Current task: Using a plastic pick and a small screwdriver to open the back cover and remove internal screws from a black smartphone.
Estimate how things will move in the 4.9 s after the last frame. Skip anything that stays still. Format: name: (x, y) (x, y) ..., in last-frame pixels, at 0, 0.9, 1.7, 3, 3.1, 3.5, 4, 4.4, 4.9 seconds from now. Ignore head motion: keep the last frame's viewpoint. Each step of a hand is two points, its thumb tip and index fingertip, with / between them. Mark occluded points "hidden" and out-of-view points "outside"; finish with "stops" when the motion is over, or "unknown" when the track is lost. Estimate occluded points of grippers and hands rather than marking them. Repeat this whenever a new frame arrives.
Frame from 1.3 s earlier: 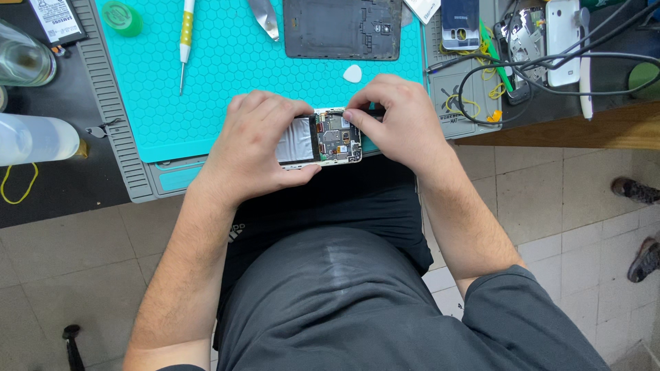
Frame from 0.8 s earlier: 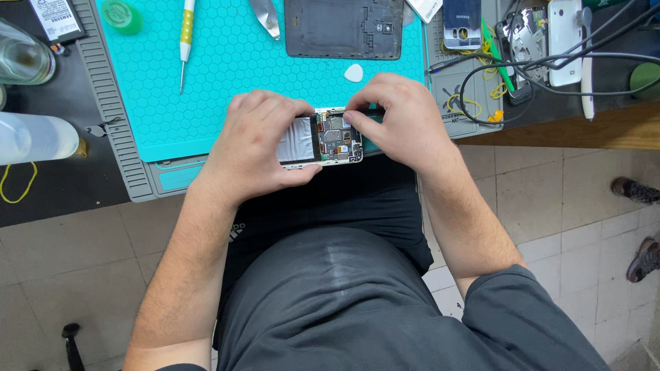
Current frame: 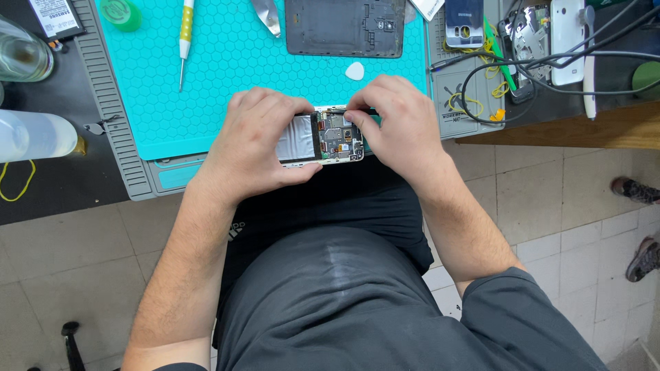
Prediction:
black tweezers: (366, 111) (344, 110) (364, 102) (365, 107) (365, 106) (367, 102) (366, 100) (367, 103) (381, 97)
right hand: (353, 113)/(353, 111) (349, 105)/(355, 111) (364, 99)/(352, 105) (350, 109)/(356, 108) (349, 108)/(355, 107) (346, 108)/(350, 107) (350, 105)/(352, 107) (342, 107)/(346, 111) (364, 93)/(365, 92)

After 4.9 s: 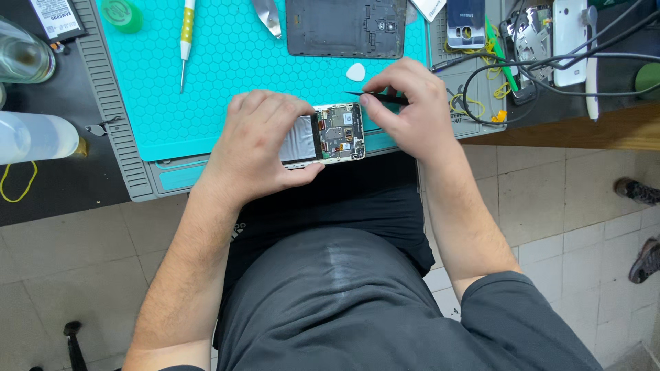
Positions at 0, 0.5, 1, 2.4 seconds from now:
opened smartphone with exposed battery and circuit board: (313, 136) (314, 133) (314, 132) (308, 122)
left hand: (321, 166)/(309, 116) (319, 162)/(321, 111) (322, 160)/(320, 111) (314, 160)/(288, 101)

